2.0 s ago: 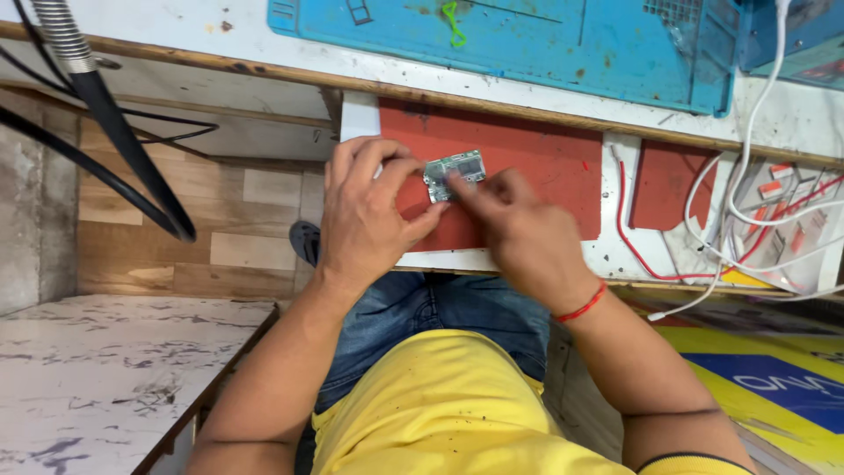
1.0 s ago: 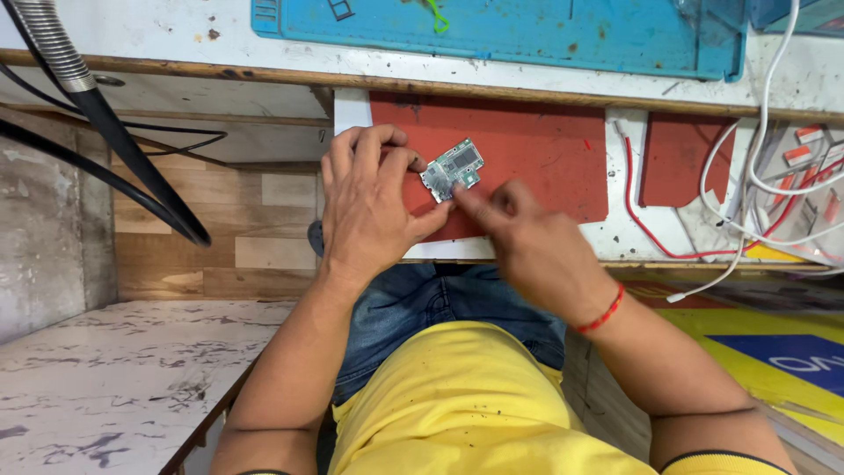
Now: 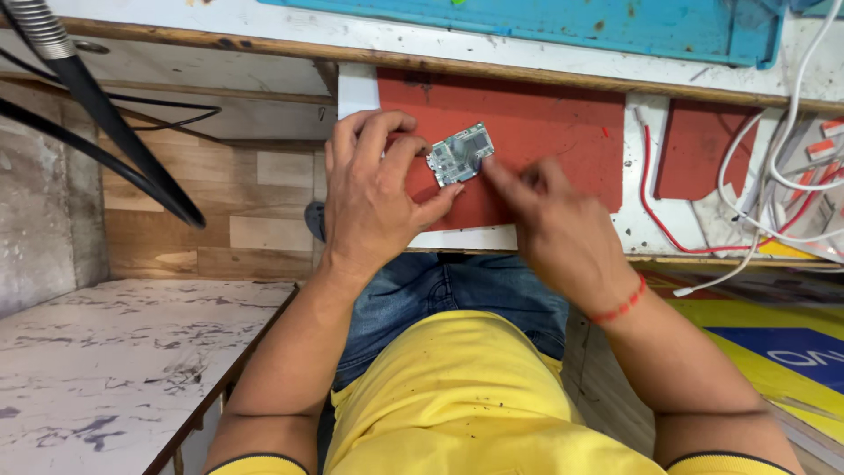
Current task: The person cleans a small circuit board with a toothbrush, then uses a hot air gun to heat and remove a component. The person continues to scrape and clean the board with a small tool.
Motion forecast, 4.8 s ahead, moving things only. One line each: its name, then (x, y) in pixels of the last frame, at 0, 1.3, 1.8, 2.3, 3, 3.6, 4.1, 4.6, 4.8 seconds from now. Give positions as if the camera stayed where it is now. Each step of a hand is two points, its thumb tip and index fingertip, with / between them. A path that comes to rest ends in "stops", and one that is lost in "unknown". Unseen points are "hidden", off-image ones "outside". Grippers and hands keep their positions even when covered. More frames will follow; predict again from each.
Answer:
small green circuit board: (460, 154) (459, 149) (445, 130) (454, 144) (451, 178) (455, 186) stops
purple and teal toothbrush: hidden (424, 181) (417, 166) (419, 161) (400, 77) outside outside hidden hidden
black hot air gun with hose: (37, 24) (37, 24) (37, 24) (37, 24) (37, 24) (37, 24) outside (404, 168) (360, 233)
left hand: (447, 191)/(419, 157) (414, 158)/(442, 180) (392, 202)/(410, 159) (407, 186)/(417, 165) (400, 96)/(408, 75) outside outside (461, 291)/(397, 244) (421, 229)/(418, 180)
right hand: (522, 195)/(490, 150) (474, 131)/(466, 71) (475, 148)/(467, 94) (478, 168)/(458, 117) (478, 202)/(486, 172) (466, 191)/(469, 163) (492, 127)/(531, 79) (456, 205)/(481, 135) (439, 241)/(456, 172)

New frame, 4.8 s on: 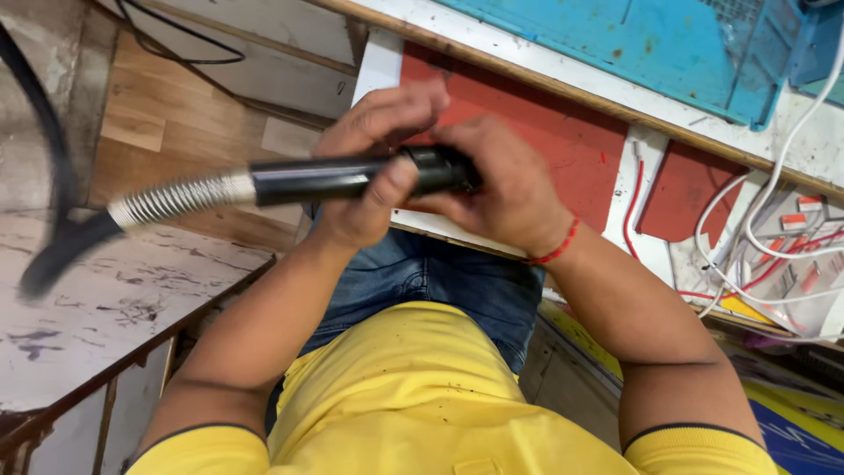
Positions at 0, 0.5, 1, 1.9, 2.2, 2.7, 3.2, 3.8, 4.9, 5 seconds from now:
small green circuit board: (451, 165) (453, 152) (468, 153) (463, 142) (462, 143) (464, 139) (467, 137) (474, 142) stops
black hot air gun with hose: (346, 178) (309, 161) (330, 160) (326, 137) (331, 152) (357, 169) (353, 159) (348, 164) (334, 142) (346, 165)
left hand: (403, 178)/(411, 137) (362, 142)/(381, 135) (391, 149)/(394, 122) (378, 131)/(380, 115) (391, 149)/(392, 123) (407, 159)/(407, 127) (409, 152)/(407, 127) (405, 166)/(405, 139) (402, 152)/(397, 123) (399, 155)/(394, 129)
right hand: (420, 204)/(447, 132) (475, 181)/(486, 139) (495, 169)/(486, 129) (497, 159)/(495, 122) (497, 158)/(494, 121) (500, 156)/(497, 117) (502, 156)/(498, 119) (509, 155)/(505, 117) stops

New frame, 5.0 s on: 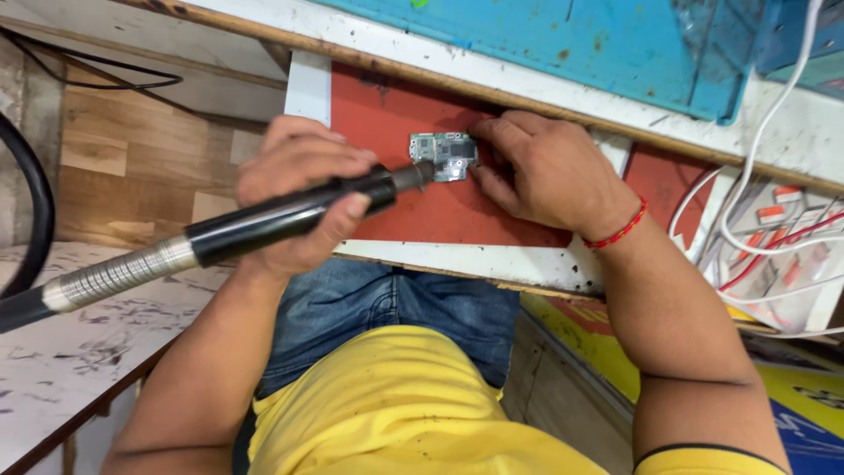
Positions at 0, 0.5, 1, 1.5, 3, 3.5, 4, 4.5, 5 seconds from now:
black hot air gun with hose: (287, 218) (272, 203) (272, 202) (279, 209) (295, 197) (323, 206) (308, 212) (303, 209) (311, 218)
left hand: (355, 189)/(350, 158) (348, 169)/(343, 142) (354, 186)/(351, 155) (359, 195)/(353, 163) (381, 193)/(370, 154) (402, 206)/(387, 157) (383, 199)/(372, 157) (381, 209)/(376, 169) (388, 216)/(383, 177)
right hand: (479, 168)/(477, 133) (468, 186)/(460, 133) (475, 184)/(463, 130) (472, 187)/(462, 136) (478, 170)/(469, 128) stops

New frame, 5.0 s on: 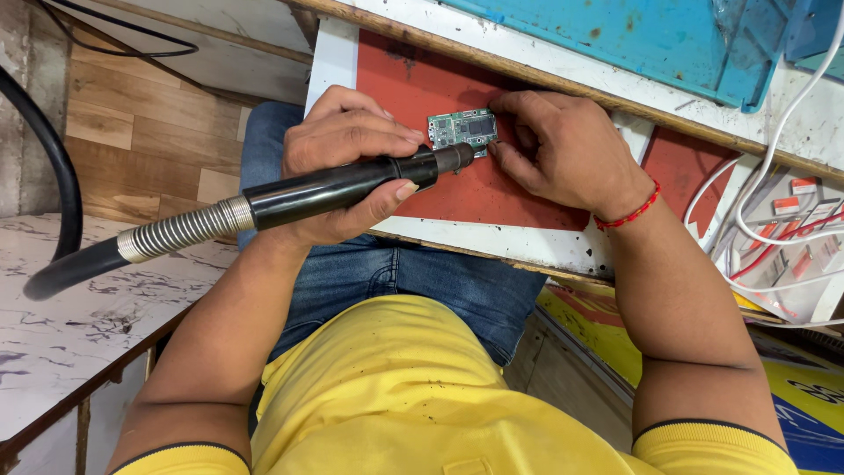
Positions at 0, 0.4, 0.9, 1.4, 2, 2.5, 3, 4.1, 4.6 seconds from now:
small green circuit board: (462, 132) (461, 134) (460, 134) (459, 136) (473, 143) (482, 132) (485, 130) (483, 126) (470, 135)
black hot air gun with hose: (336, 189) (336, 189) (337, 189) (331, 195) (318, 169) (313, 151) (319, 165) (345, 154) (317, 157)
left hand: (412, 190)/(409, 151) (412, 190)/(405, 152) (414, 194)/(410, 158) (406, 193)/(402, 153) (391, 153)/(390, 124) (385, 139)/(382, 108) (392, 146)/(391, 118) (413, 141)/(409, 105) (388, 145)/(387, 109)
right hand: (500, 150)/(496, 107) (499, 151)/(494, 109) (499, 152)/(495, 107) (498, 154)/(494, 112) (495, 172)/(496, 114) (515, 164)/(513, 108) (517, 154)/(520, 107) (510, 145)/(514, 99) (505, 150)/(508, 105)

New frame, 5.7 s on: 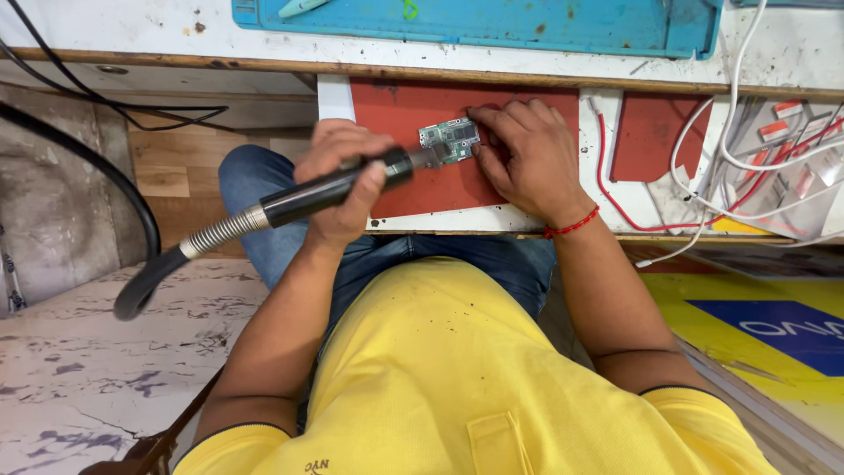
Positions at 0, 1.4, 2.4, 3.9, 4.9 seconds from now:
black hot air gun with hose: (332, 189) (333, 182) (351, 190) (347, 184) (337, 193)
left hand: (381, 163)/(377, 142) (389, 165)/(382, 141) (402, 172)/(396, 146) (395, 165)/(390, 139) (383, 172)/(378, 145)

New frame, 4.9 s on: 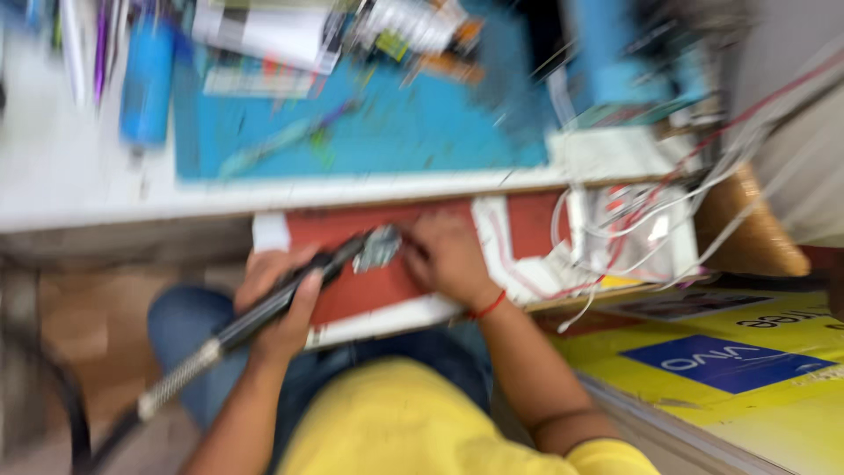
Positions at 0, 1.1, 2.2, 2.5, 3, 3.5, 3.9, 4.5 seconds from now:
small green circuit board: (377, 248) (379, 244) (387, 248) (382, 240) (381, 236) (389, 228) (395, 240) (393, 237)
black hot air gun with hose: (280, 301) (285, 310) (288, 295) (289, 302) (300, 301) (273, 296) (290, 303) (275, 304)
left hand: (321, 275)/(314, 253) (333, 288)/(330, 266) (323, 264)/(317, 246) (334, 281)/(332, 260) (352, 287)/(345, 262) (317, 271)/(312, 252) (339, 286)/(335, 262) (325, 287)/(320, 265)
right hand: (405, 250)/(397, 224) (409, 251)/(398, 223) (410, 246)/(401, 222) (410, 244)/(399, 219) (410, 243)/(400, 218) (416, 238)/(408, 212) (410, 260)/(405, 222) (413, 256)/(401, 222)

